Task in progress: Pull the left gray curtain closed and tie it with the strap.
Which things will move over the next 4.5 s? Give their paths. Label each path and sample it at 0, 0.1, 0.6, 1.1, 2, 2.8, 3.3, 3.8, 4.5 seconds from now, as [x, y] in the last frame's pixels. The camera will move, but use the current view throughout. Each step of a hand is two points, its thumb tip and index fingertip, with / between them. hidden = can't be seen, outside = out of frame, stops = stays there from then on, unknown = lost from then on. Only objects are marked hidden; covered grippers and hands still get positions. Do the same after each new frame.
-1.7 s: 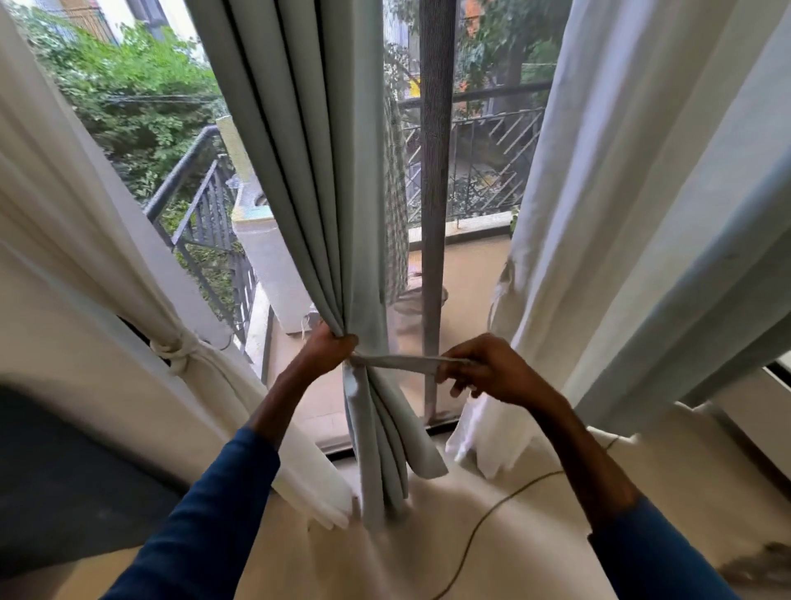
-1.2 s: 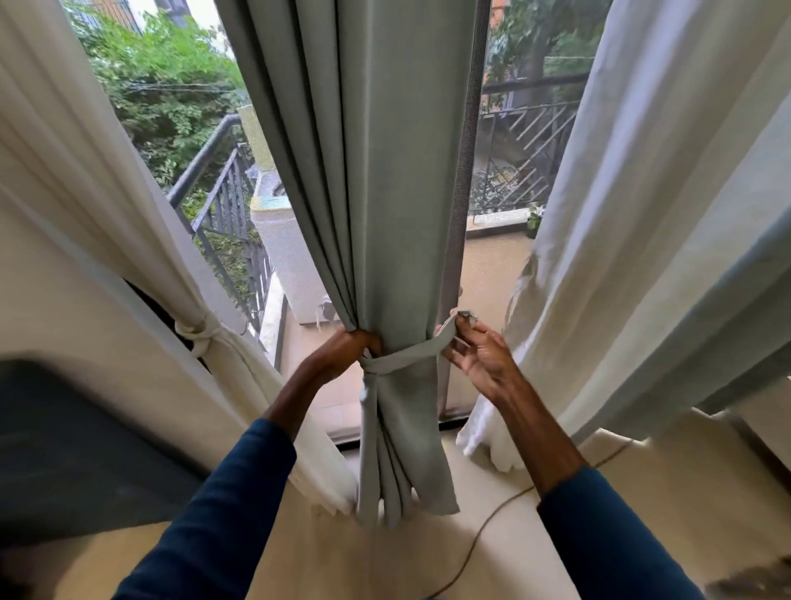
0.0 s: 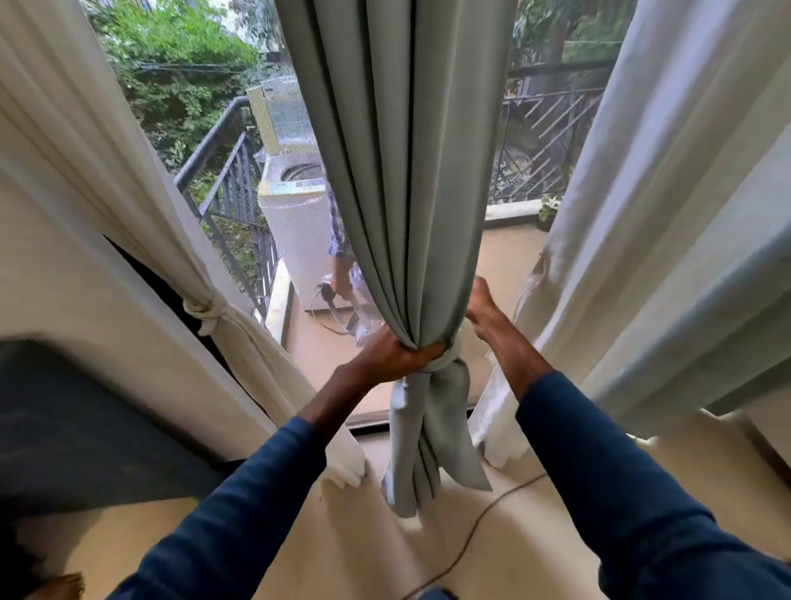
gray curtain: [412, 198] [414, 201] [410, 203] [413, 200] [404, 214] [395, 218] [392, 220] [391, 222] [395, 230]
gray curtain strap: [445, 359] [446, 357] [437, 355] [440, 342] [428, 343] [434, 357] [412, 358] [403, 366] [400, 378]
left hand: [442, 344]/[438, 308] [448, 339]/[449, 312] [443, 333]/[435, 302] [444, 341]/[432, 311] [416, 329]/[396, 336] [429, 339]/[407, 334] [411, 353]/[416, 335] [393, 354]/[401, 349] [394, 356]/[402, 344]
right hand: [450, 285]/[447, 284] [438, 296]/[426, 300] [426, 318]/[417, 323] [424, 363]/[424, 333] [393, 380]/[413, 369] [433, 360]/[429, 356] [438, 344]/[433, 335] [424, 370]/[416, 343] [414, 384]/[410, 373]

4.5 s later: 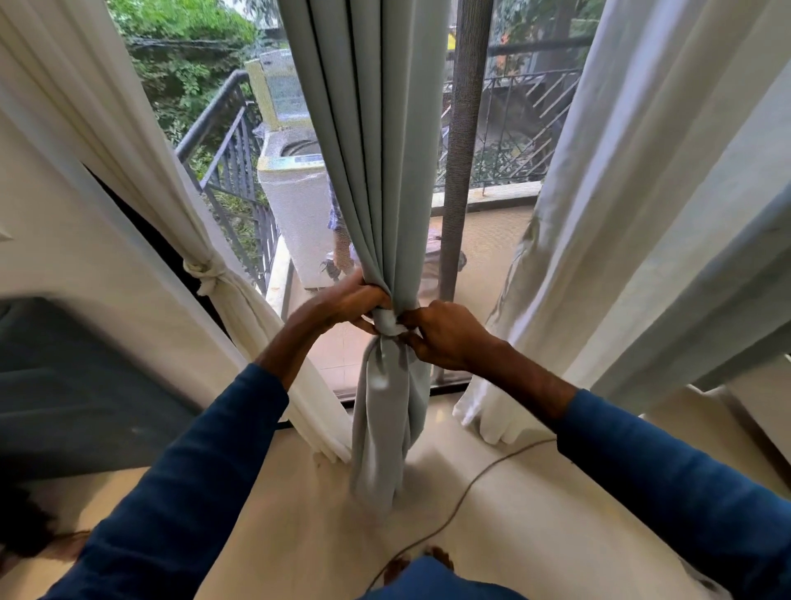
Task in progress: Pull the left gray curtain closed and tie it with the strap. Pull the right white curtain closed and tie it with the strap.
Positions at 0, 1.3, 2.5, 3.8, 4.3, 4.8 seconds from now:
gray curtain: [383, 179] [391, 179] [384, 172] outside stops
gray curtain strap: [388, 323] [399, 312] [396, 297] [400, 256] stops
white curtain: [630, 198] [630, 198] [630, 198] [630, 198] [630, 198] outside
left hand: [384, 304]/[391, 295] [402, 293]/[403, 290] [397, 277]/[389, 272] [503, 238]/[506, 237] [702, 89]/[656, 76] outside
right hand: [402, 330]/[399, 323] [412, 320]/[406, 293] [401, 310]/[398, 299] [566, 243]/[574, 214] outside outside

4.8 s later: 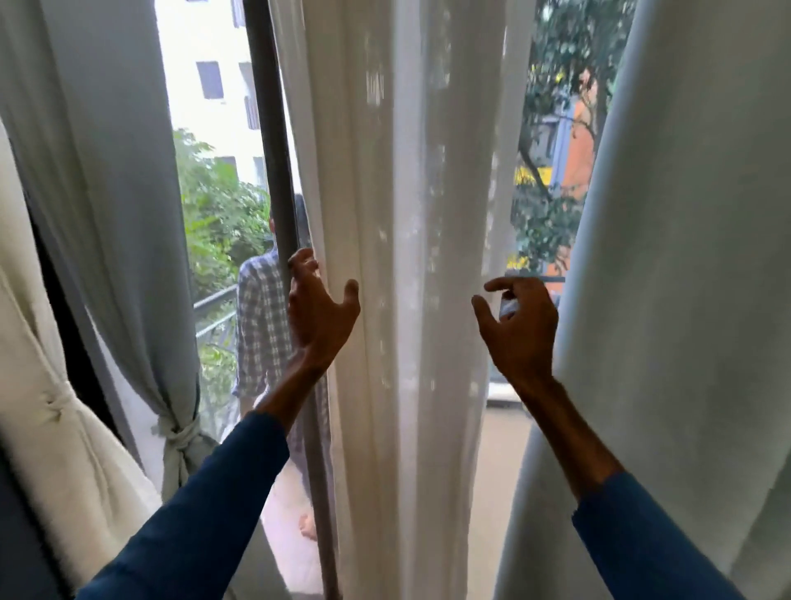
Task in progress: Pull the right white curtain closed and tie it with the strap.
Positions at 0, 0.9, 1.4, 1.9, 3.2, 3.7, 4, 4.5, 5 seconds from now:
white curtain: [402, 285] [370, 8] outside outside outside outside outside outside [307, 112]
left hand: [355, 282]/[311, 253] outside outside outside outside outside outside outside [346, 160]/[326, 120]
right hand: [480, 300]/[488, 291] outside outside outside outside outside outside outside [344, 157]/[362, 137]

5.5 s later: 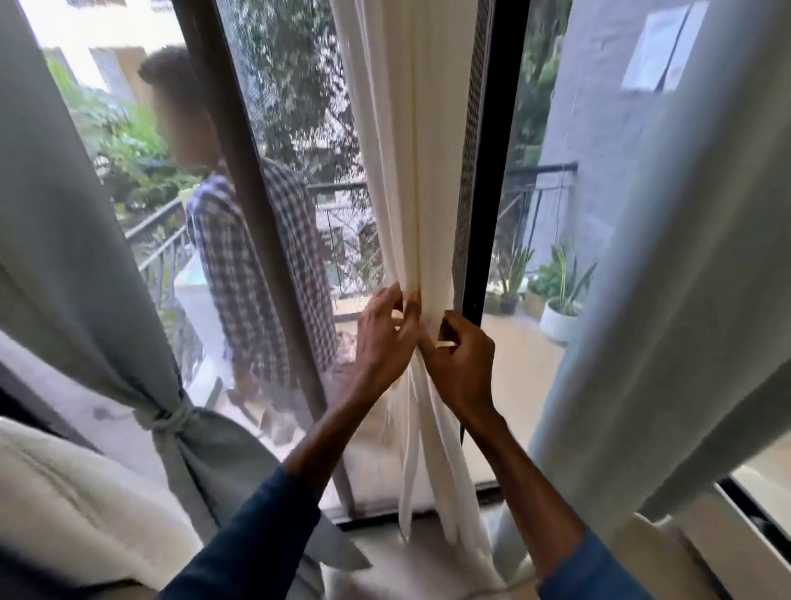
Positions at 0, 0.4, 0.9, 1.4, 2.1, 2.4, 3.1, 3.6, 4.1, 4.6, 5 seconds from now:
white curtain: [414, 223] [410, 287] [408, 297] [406, 309] [418, 312] [415, 311] [403, 313] [394, 317] [389, 318] [401, 309] [396, 313]
white curtain strap: hidden hidden hidden [376, 427] [380, 415] [383, 446] [415, 467] [434, 508] [451, 464] [388, 485] [384, 521]
left hand: [415, 294]/[418, 298] [415, 354]/[404, 342] [413, 421]/[417, 427] [404, 432]/[401, 457] [378, 435]/[379, 423] [384, 423]/[381, 408] [403, 475]/[419, 438] [431, 434]/[414, 416] [420, 444]/[422, 428] [417, 398]/[392, 419] [422, 430]/[418, 444]
right hand: [420, 323]/[432, 338] [413, 386]/[421, 384] [419, 426]/[426, 424] [427, 444]/[431, 441] [438, 439]/[440, 453] [436, 451]/[437, 462] [421, 473]/[410, 458] [414, 482]/[411, 464] [434, 442]/[437, 453] [393, 515]/[379, 500] [418, 465]/[430, 480]

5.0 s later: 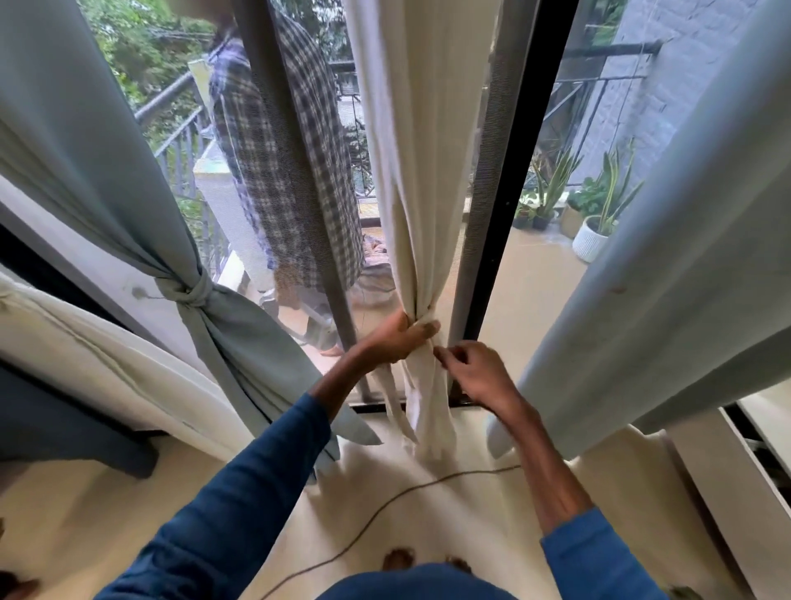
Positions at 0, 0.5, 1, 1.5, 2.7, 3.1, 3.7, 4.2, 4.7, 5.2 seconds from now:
white curtain: [420, 198] [438, 199] [443, 201] [429, 192] [421, 192] [430, 194] [422, 187] [413, 185] [407, 186] [421, 178]
white curtain strap: [393, 396] [360, 374] [428, 355] [450, 335] [418, 327] [423, 337] [418, 332] [411, 333] [407, 327] [421, 314]
left hand: [437, 321]/[432, 334] [412, 333]/[402, 345] [420, 332]/[417, 317] [430, 333]/[436, 334] [421, 340]/[419, 344] [416, 344]/[421, 351] [408, 337]/[417, 343] [401, 339]/[414, 343] [397, 334]/[409, 342] [404, 312]/[399, 316]
right hand: [430, 353]/[440, 367] [431, 363]/[423, 348] [419, 372]/[420, 359] [432, 353]/[424, 336] [423, 331]/[415, 321] [431, 362]/[427, 345] [424, 334]/[419, 349] [411, 332]/[415, 333] [408, 330]/[410, 329] [449, 320]/[439, 316]

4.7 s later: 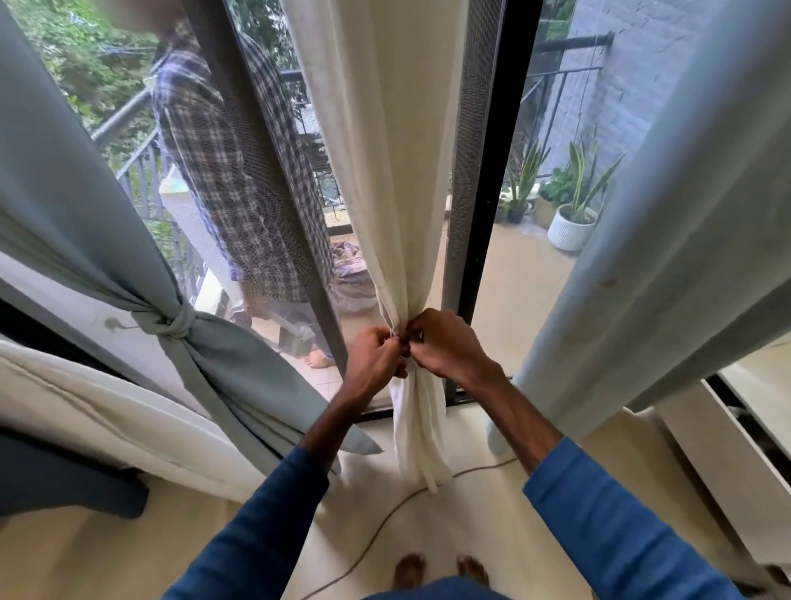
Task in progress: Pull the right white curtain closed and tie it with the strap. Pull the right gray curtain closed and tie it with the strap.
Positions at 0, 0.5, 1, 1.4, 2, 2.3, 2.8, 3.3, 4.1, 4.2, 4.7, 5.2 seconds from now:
white curtain strap: [400, 336] [414, 322] [407, 282] [407, 282] hidden hidden hidden hidden hidden hidden hidden hidden
gray curtain: [667, 241] [667, 241] [667, 241] [667, 241] [667, 241] [667, 241] outside hidden hidden outside hidden hidden
left hand: [393, 345]/[406, 352] [397, 322]/[393, 326] [445, 341]/[447, 339] [550, 337]/[564, 337] outside outside outside outside outside outside outside outside
right hand: [404, 340]/[405, 339] [444, 326]/[434, 323] [472, 330]/[462, 327] [611, 312]/[603, 306] outside outside outside outside outside outside unknown

